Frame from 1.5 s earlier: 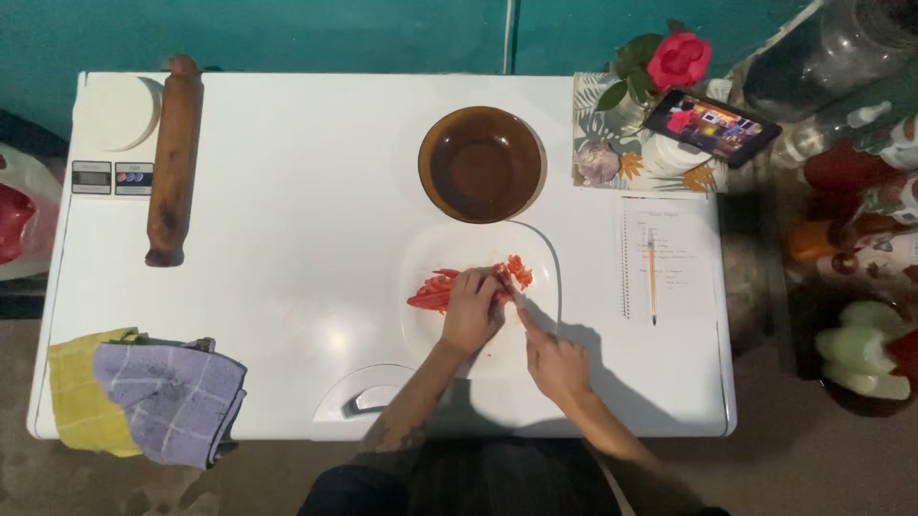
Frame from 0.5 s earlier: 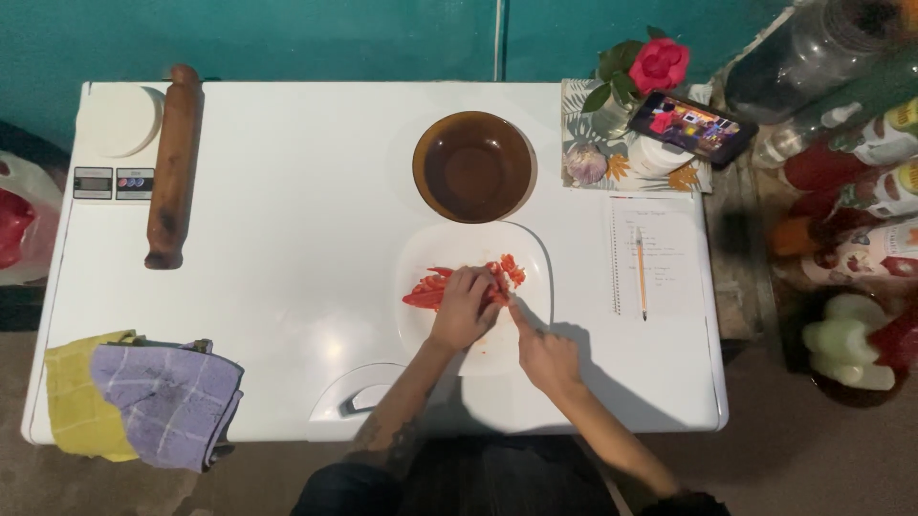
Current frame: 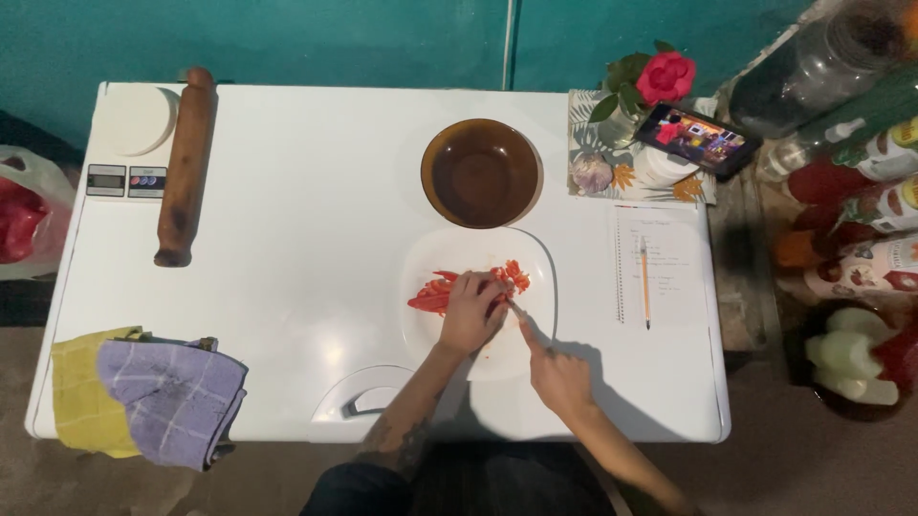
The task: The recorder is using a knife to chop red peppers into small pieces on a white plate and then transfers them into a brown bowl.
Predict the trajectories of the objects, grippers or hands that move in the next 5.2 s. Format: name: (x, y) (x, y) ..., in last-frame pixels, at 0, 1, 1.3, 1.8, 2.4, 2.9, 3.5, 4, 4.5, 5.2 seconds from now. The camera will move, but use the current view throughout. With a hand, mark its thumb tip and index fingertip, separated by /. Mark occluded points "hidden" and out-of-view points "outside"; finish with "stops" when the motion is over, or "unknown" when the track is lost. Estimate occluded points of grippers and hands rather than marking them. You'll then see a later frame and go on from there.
small kitchen knife: (514, 307) (515, 319) (512, 310) (523, 310) (509, 310) (500, 297) (498, 292) (509, 314) (508, 294) (502, 298)
left hand: (504, 309)/(506, 286) (504, 305)/(496, 285) (502, 304)/(496, 285) (504, 305)/(497, 280) (499, 304)/(482, 274) stops
right hand: (541, 357)/(527, 318) (527, 377)/(530, 334) (524, 368)/(522, 322) (539, 367)/(539, 326) (523, 352)/(516, 314) (518, 340)/(507, 299) (515, 339)/(509, 299) (531, 370)/(521, 328) (525, 346)/(521, 304) (517, 351)/(511, 313)

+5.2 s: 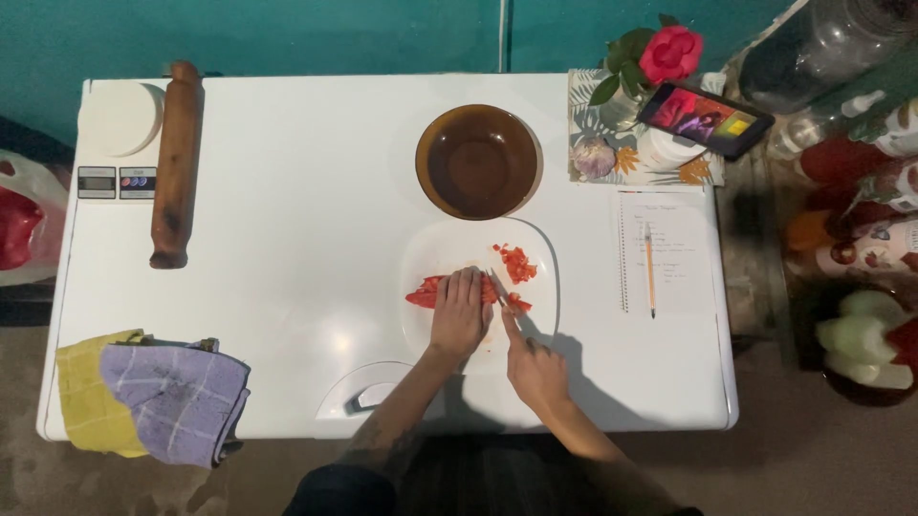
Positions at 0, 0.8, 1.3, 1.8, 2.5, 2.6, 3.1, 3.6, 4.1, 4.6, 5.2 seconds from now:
small kitchen knife: (501, 294) (501, 301) (510, 295) (496, 294) (490, 292) (485, 281) (495, 299) (498, 307) (498, 284) (504, 320) (510, 320)
right hand: (517, 348)/(510, 309) (519, 351)/(510, 313) (524, 338)/(519, 301) (516, 346)/(505, 306) (513, 340)/(500, 301) (499, 323)/(495, 291) (503, 339)/(500, 300) (515, 355)/(504, 312) (518, 328)/(507, 290) (516, 369)/(515, 331) (520, 374)/(521, 334)

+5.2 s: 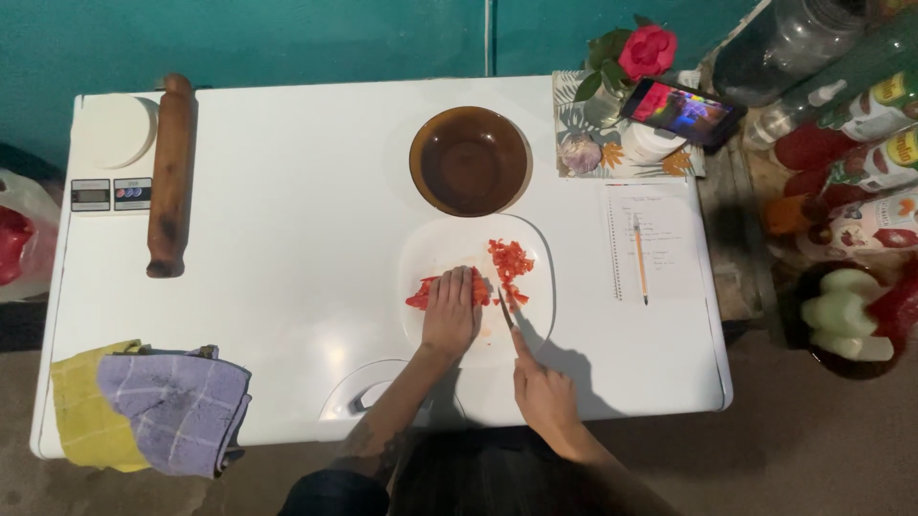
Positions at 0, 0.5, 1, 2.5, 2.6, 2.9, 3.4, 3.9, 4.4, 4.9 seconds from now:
small kitchen knife: (506, 314) (514, 313) (503, 318) (483, 293) (488, 304) (492, 310) (488, 280) (483, 297) stops
right hand: (518, 366)/(518, 327) (525, 356)/(523, 323) (522, 365)/(515, 329) (498, 331)/(491, 297) (504, 343)/(495, 305) (514, 357)/(502, 319) (506, 322)/(500, 289) (502, 339)/(491, 305) (494, 333)/(485, 299) (503, 344)/(489, 304)

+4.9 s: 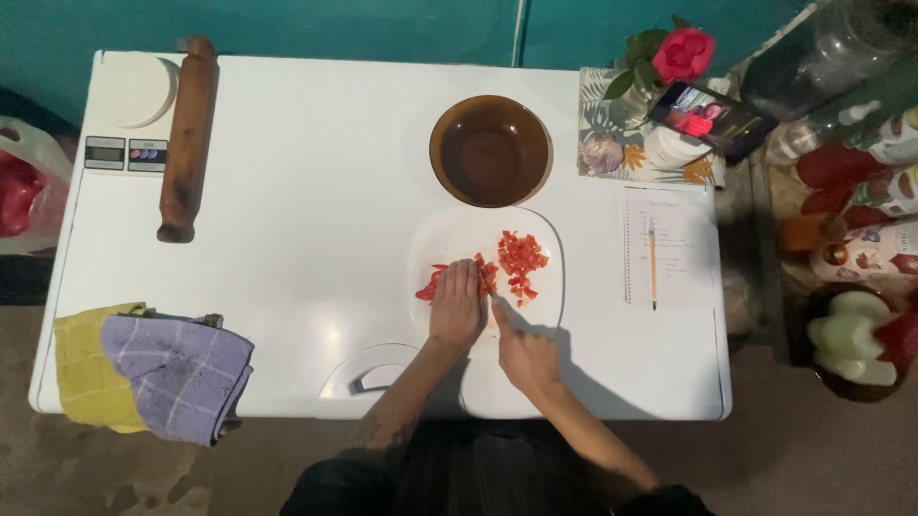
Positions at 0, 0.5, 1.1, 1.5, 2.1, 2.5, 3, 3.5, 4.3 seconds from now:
small kitchen knife: (491, 290) (488, 283) (493, 281) (511, 296) (495, 294) (478, 280) (484, 290) (493, 305) (485, 291)
right hand: (510, 340)/(499, 299) (511, 323)/(497, 287) (517, 316)/(504, 284) (531, 344)/(524, 306) (513, 344)/(505, 306) (498, 324)/(488, 289) (501, 328)/(491, 293) (516, 349)/(502, 311) (506, 337)/(496, 302)

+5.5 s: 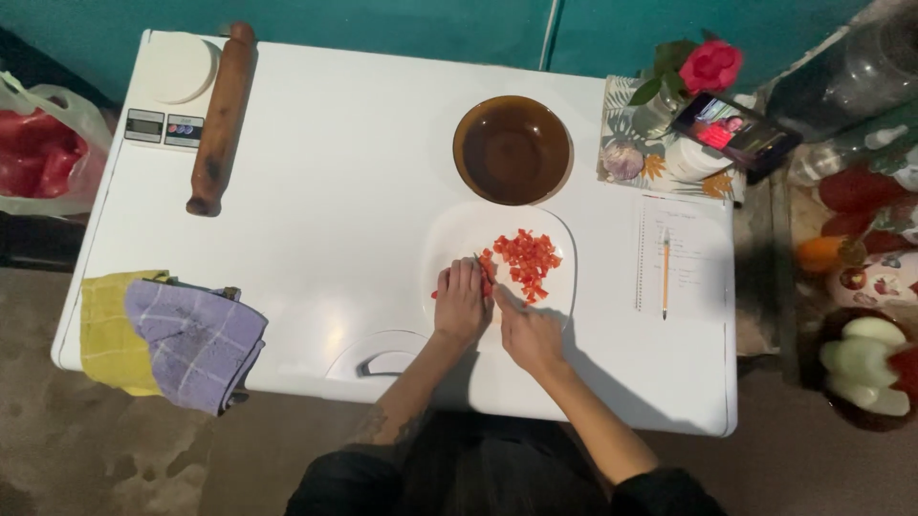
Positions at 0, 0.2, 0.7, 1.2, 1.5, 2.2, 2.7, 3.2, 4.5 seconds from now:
small kitchen knife: (489, 278) (507, 313) (506, 278) (495, 288) (488, 280) (496, 298) (500, 301) (499, 291) (483, 271)
right hand: (507, 315)/(499, 285) (528, 354)/(517, 319) (524, 320)/(515, 288) (514, 331)/(504, 297) (507, 317)/(495, 284) (516, 340)/(506, 306) (524, 343)/(512, 309) (521, 335)/(510, 300) (510, 299)/(493, 279)

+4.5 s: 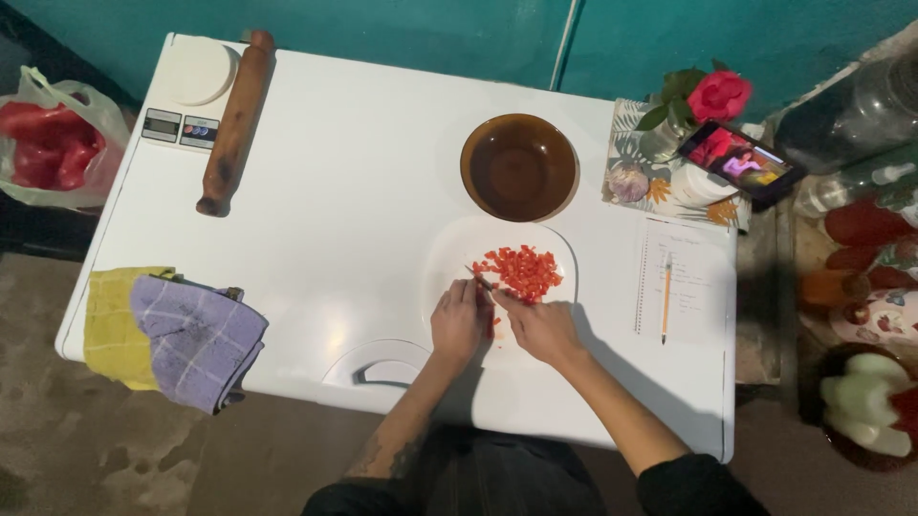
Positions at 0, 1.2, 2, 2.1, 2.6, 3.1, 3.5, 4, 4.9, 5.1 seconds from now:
small kitchen knife: (486, 284) (512, 302) (486, 298) (482, 293) (491, 306) (503, 322) (511, 292) (490, 308) (482, 302) (482, 301)
right hand: (512, 313)/(496, 292) (527, 347)/(523, 313) (503, 333)/(492, 304) (502, 325)/(490, 297) (511, 343)/(499, 309) (530, 367)/(518, 332) (529, 328)/(523, 296) (509, 346)/(500, 315) (505, 337)/(492, 309) (501, 335)/(492, 310)

